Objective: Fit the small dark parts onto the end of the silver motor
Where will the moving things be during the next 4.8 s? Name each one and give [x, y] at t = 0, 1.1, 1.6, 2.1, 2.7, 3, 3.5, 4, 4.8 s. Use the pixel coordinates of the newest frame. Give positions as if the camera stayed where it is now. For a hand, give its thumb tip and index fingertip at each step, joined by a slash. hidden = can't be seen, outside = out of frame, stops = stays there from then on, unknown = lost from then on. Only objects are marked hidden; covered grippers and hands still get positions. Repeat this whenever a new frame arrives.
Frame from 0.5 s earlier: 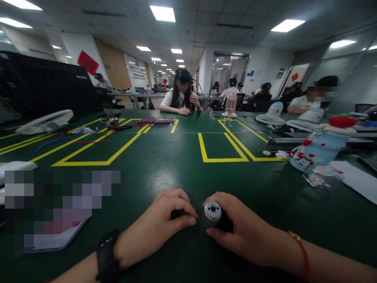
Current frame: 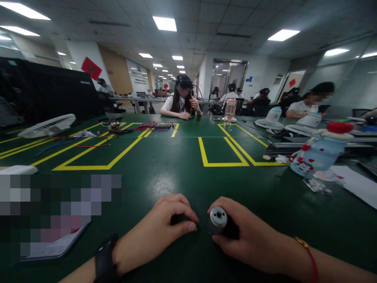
small dark ring-shaped part: [197, 226] [196, 228] [196, 228] [196, 228] [213, 210] [216, 213] stops
left hand: [196, 224]/[200, 227] [188, 199]/[192, 200] [190, 222]/[197, 219] [196, 230]/[199, 230] [207, 208]/[218, 208] [210, 211]/[222, 212] [197, 202]/[204, 200] [191, 200]/[197, 200] [207, 214]/[220, 203]
right hand: [221, 240]/[213, 223] [222, 240]/[215, 222] [221, 239]/[214, 222] [221, 240]/[214, 222] [214, 243]/[207, 218] [213, 241]/[208, 220] [216, 243]/[210, 221] [218, 243]/[211, 221] [215, 242]/[208, 219]

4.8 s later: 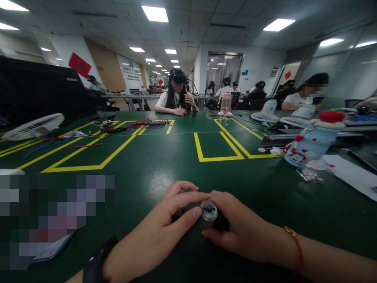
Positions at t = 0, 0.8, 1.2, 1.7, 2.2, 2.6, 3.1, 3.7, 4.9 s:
small dark ring-shaped part: [209, 208] [194, 215] [194, 223] [193, 223] [193, 223] [193, 223] [200, 214] [210, 207] [212, 208]
left hand: [199, 208]/[213, 197] [190, 215]/[196, 217] [190, 224]/[199, 223] [184, 196]/[190, 198] [181, 192]/[185, 193] [183, 204]/[191, 198] [199, 217]/[205, 216] [208, 207]/[221, 201] [187, 197]/[194, 198]

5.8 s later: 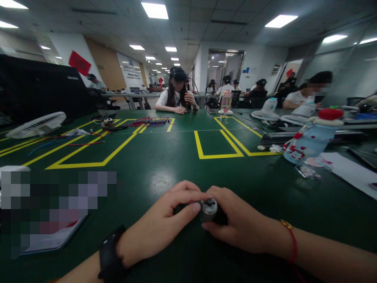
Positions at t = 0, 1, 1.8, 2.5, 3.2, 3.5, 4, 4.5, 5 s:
small dark ring-shaped part: [209, 202] [194, 210] [193, 217] [193, 217] [193, 217] [194, 217] [207, 199] [208, 202] [209, 203]
left hand: [201, 204]/[217, 200] [190, 209]/[197, 209] [187, 199]/[193, 202] [185, 194]/[190, 198] [192, 223]/[195, 214] [193, 219]/[197, 217] [202, 200]/[214, 197] [203, 202]/[217, 196] [203, 203]/[217, 195]
right hand: [208, 227]/[202, 209] [211, 227]/[206, 211] [212, 227]/[206, 210] [213, 226]/[208, 210] [217, 230]/[208, 212] [216, 229]/[208, 213] [207, 229]/[202, 209] stops

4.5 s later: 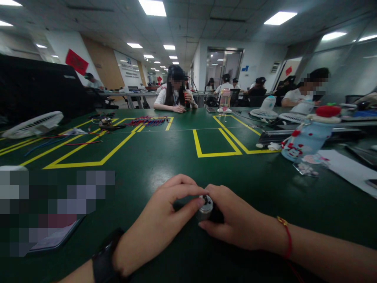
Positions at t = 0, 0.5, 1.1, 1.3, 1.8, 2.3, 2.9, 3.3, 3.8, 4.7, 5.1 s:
small dark ring-shaped part: [206, 199] [206, 200] [205, 201] [207, 201] [208, 200] [207, 199] [202, 193] [192, 199] [191, 215] [189, 216] [193, 210]
left hand: [201, 200]/[214, 193] [200, 200]/[214, 193] [191, 190]/[200, 190] [182, 183]/[188, 184] [185, 187]/[191, 187] [203, 200]/[211, 198] [198, 193]/[204, 195] [189, 198]/[194, 200] [188, 214]/[195, 215] [177, 200]/[184, 199] [191, 209]/[194, 212]
right hand: [204, 225]/[200, 207] [205, 225]/[201, 207] [206, 225]/[202, 209] [208, 224]/[203, 208] [209, 224]/[204, 208] [206, 223]/[201, 207] [206, 223]/[202, 208] [211, 224]/[206, 209] stops

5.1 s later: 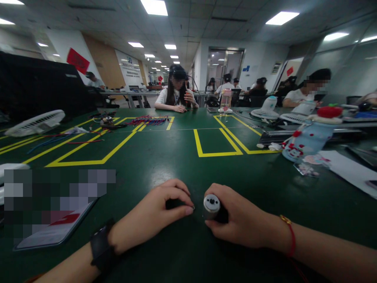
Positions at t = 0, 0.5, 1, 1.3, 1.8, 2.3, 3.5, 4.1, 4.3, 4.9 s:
small dark ring-shaped part: [194, 209] [206, 197] [207, 201] [209, 202] [209, 202] [209, 201] [190, 215] stops
left hand: [193, 208]/[195, 211] [202, 199]/[207, 202] [192, 190]/[197, 193] [181, 182]/[184, 184] [183, 182]/[185, 184] [201, 199]/[208, 199] [189, 214]/[195, 215] [188, 206]/[195, 205] [182, 184]/[185, 190] [175, 178]/[181, 175]

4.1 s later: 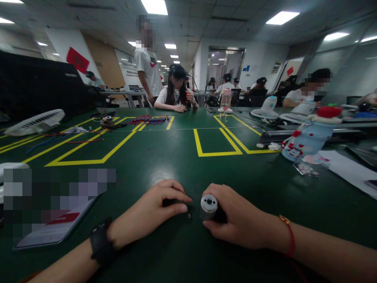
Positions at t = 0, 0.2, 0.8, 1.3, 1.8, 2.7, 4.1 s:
small dark ring-shaped part: [189, 215] [189, 215] [189, 215] [190, 216] [207, 197] stops
left hand: [187, 206]/[194, 204] [181, 184]/[185, 190] [174, 178]/[181, 175] [191, 219]/[193, 215] [204, 199]/[218, 194] [185, 188]/[193, 191] [206, 201]/[212, 202]

